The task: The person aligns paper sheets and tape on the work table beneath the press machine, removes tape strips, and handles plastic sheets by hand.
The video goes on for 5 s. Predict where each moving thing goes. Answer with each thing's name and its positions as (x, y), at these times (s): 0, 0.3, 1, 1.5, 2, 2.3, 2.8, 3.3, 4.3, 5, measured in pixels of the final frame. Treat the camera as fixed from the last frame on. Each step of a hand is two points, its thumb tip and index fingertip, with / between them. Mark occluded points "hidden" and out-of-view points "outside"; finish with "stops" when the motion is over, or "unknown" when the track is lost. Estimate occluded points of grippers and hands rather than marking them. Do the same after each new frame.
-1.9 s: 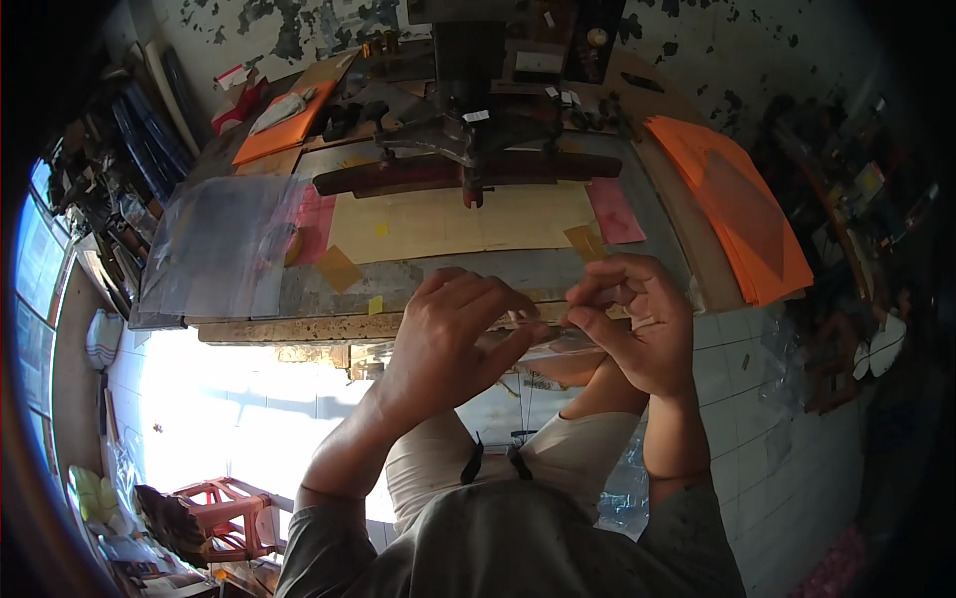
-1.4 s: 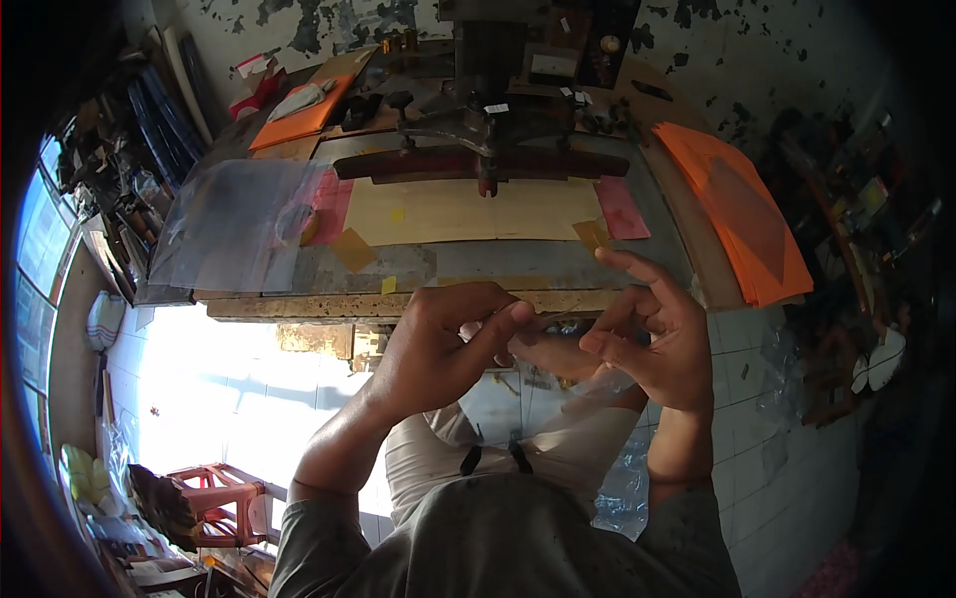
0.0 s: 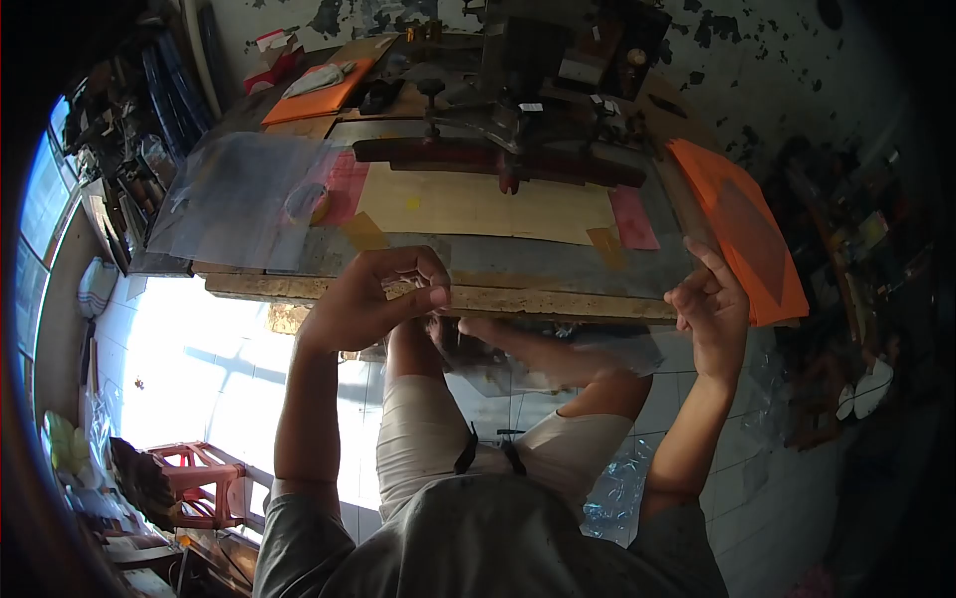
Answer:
clear plastic sheet: (556, 336) (555, 306) (525, 288) (520, 270) (525, 283) (527, 283) (511, 253) (510, 255) (495, 229) (490, 224)
left hand: (447, 298)/(441, 293) (435, 265)/(447, 255) (419, 225)/(425, 212) (404, 210)/(410, 205) (425, 227)/(434, 225) (452, 259)/(451, 245) (437, 204)/(439, 192) (480, 247)/(479, 212) (466, 237)/(463, 204) (463, 220)/(458, 193)
right hand: (672, 289)/(685, 243) (672, 274)/(683, 240) (643, 242)/(639, 229) (622, 230)/(613, 221) (622, 230)/(612, 226) (622, 226)/(610, 221) (581, 217)/(577, 210) (538, 252)/(544, 216) (537, 218)/(539, 198) (543, 223)/(546, 198)

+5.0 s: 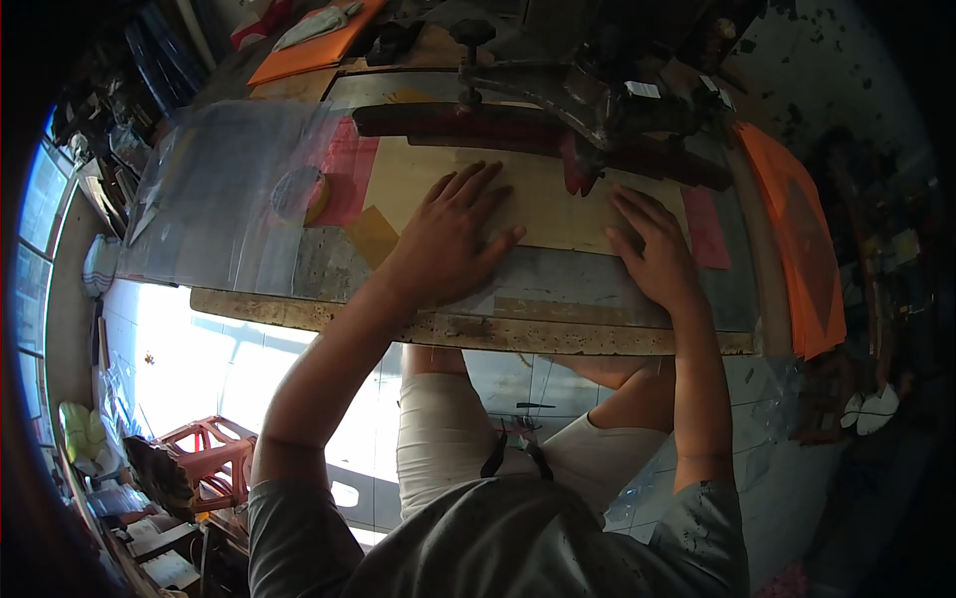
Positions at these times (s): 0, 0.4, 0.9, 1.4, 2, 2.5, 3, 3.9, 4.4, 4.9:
left hand: (514, 231)/(505, 186) (504, 216)/(488, 170) (501, 214)/(483, 168) (504, 214)/(485, 165) (503, 219)/(492, 164) (503, 218)/(492, 164) (503, 219)/(492, 164) (502, 221)/(483, 166) (506, 250)/(498, 234) (505, 245)/(499, 230)
right hand: (612, 232)/(618, 198) (612, 231)/(617, 196) (612, 233)/(619, 195) (619, 226)/(631, 189) (619, 220)/(643, 178) stops

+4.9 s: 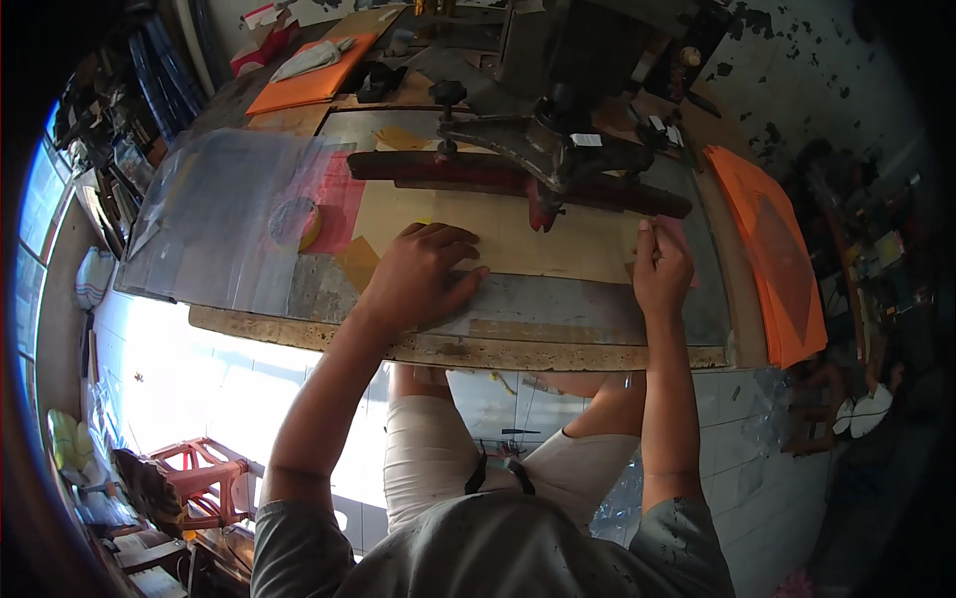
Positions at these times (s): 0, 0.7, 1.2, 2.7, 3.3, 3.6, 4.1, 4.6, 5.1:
left hand: (477, 273)/(472, 259) (479, 270)/(472, 257) (377, 228)/(387, 224) (399, 344)/(352, 339) (398, 343)/(354, 338) (398, 343)/(354, 339) (399, 343)/(354, 338) (396, 345)/(357, 336) (389, 353)/(359, 336)
right hand: (642, 224)/(645, 247) (645, 222)/(645, 245) (652, 236)/(649, 255) (642, 376)/(665, 341) (642, 375)/(666, 342) (643, 374)/(665, 341) (643, 375)/(665, 342) (644, 377)/(666, 342) (582, 389)/(624, 352)

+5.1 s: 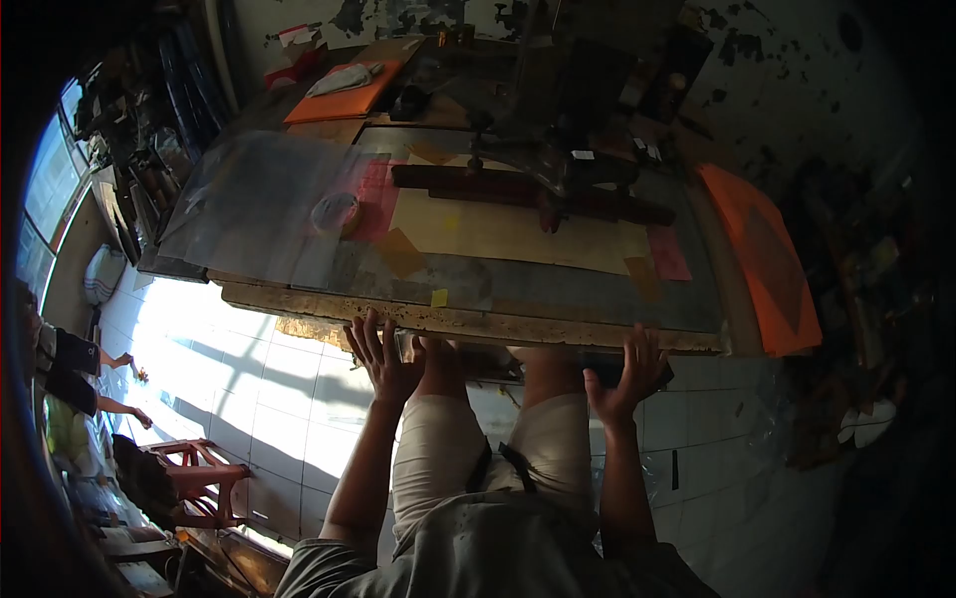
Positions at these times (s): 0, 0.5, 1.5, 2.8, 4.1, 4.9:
clear plastic sheet: (535, 253) (535, 253) (535, 253) (547, 311) (539, 292) (543, 289)
left hand: (413, 338)/(390, 318) (412, 343)/(386, 318) (482, 318)/(490, 290) (495, 325)/(500, 303) (478, 256)/(469, 225) (470, 252)/(466, 217)
right hand: (588, 367)/(624, 332) (589, 344)/(588, 332) (577, 476)/(581, 461) (620, 324)/(610, 290) (621, 268)/(632, 243) (639, 270)/(650, 245)

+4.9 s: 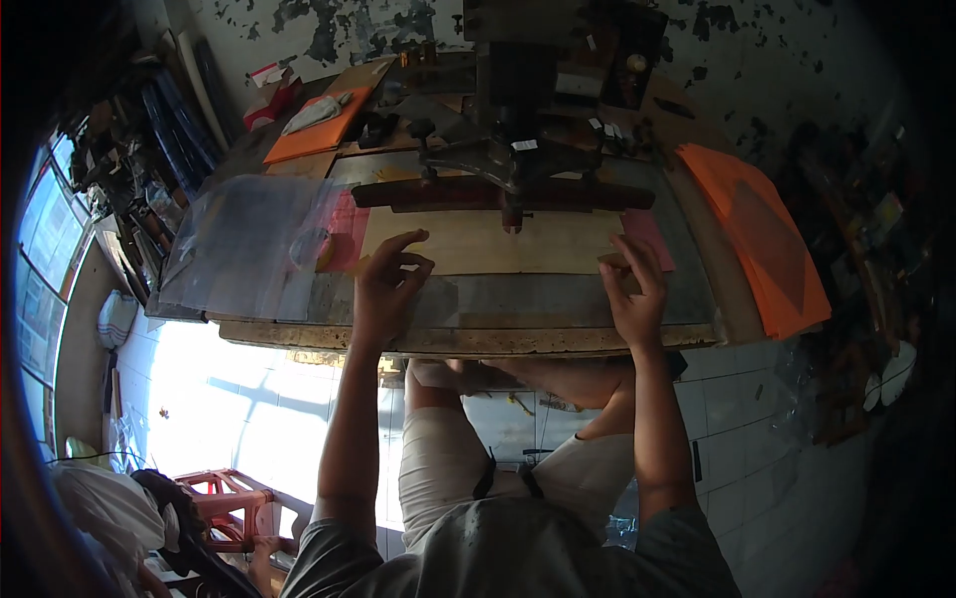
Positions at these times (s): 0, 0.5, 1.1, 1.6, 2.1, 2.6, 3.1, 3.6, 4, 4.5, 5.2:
clear plastic sheet: (515, 296) (507, 297) (513, 307) (513, 307) (512, 307) (512, 316) (531, 337) (507, 406) (518, 426) (529, 424) (530, 415)
left hand: (429, 270)/(421, 236) (422, 265)/(388, 221) (425, 264)/(404, 234) (421, 275)/(396, 244) (419, 277)/(412, 262) (500, 332)/(493, 319) (482, 341)/(477, 314) (510, 364)/(509, 348) (514, 369)/(517, 366) (513, 371)/(520, 346) (502, 367)/(517, 346)
right hand: (607, 265)/(613, 237) (610, 259)/(621, 239) (611, 261)/(625, 248) (612, 257)/(618, 239) (611, 259)/(620, 237) (524, 338)/(527, 317) (496, 386)/(501, 335) (524, 366)/(529, 348) (538, 360)/(543, 323) (538, 367)/(545, 351) (537, 352)/(544, 339)

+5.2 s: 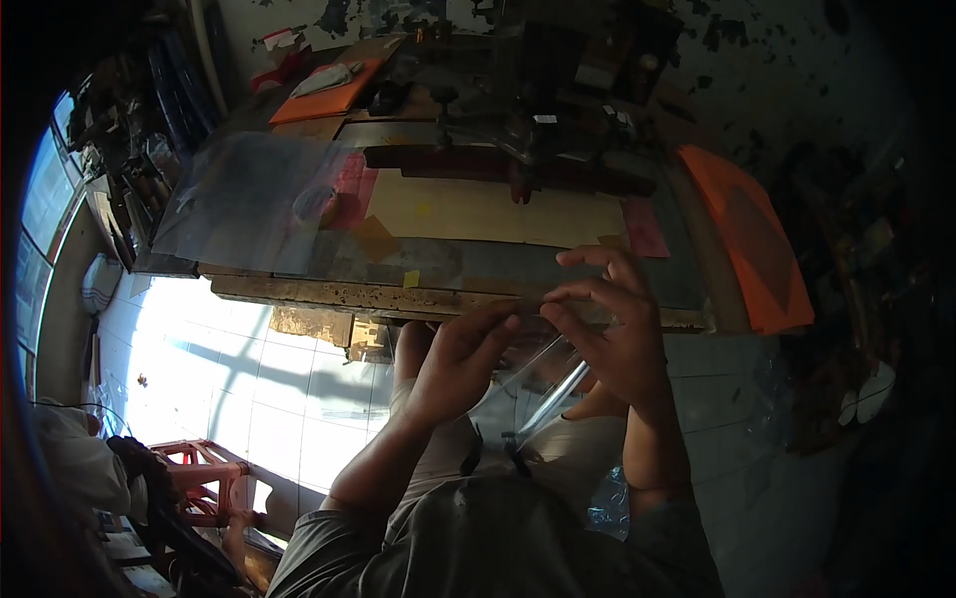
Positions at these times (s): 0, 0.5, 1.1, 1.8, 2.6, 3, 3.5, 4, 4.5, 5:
left hand: (512, 323)/(525, 305) (525, 340)/(532, 305) (528, 336)/(532, 305) (503, 328)/(523, 323) (507, 328)/(524, 317) (510, 326)/(522, 318) (509, 324)/(522, 318) (514, 328)/(525, 315) (523, 328)/(524, 305) (500, 324)/(507, 323)
right hand: (553, 304)/(560, 292) (548, 315)/(551, 300) (560, 324)/(557, 311) (554, 333)/(550, 323) (554, 329)/(549, 317) (554, 332)/(550, 321) (555, 332)/(550, 321) (554, 325)/(550, 315) (548, 311)/(549, 282) (549, 312)/(559, 292)

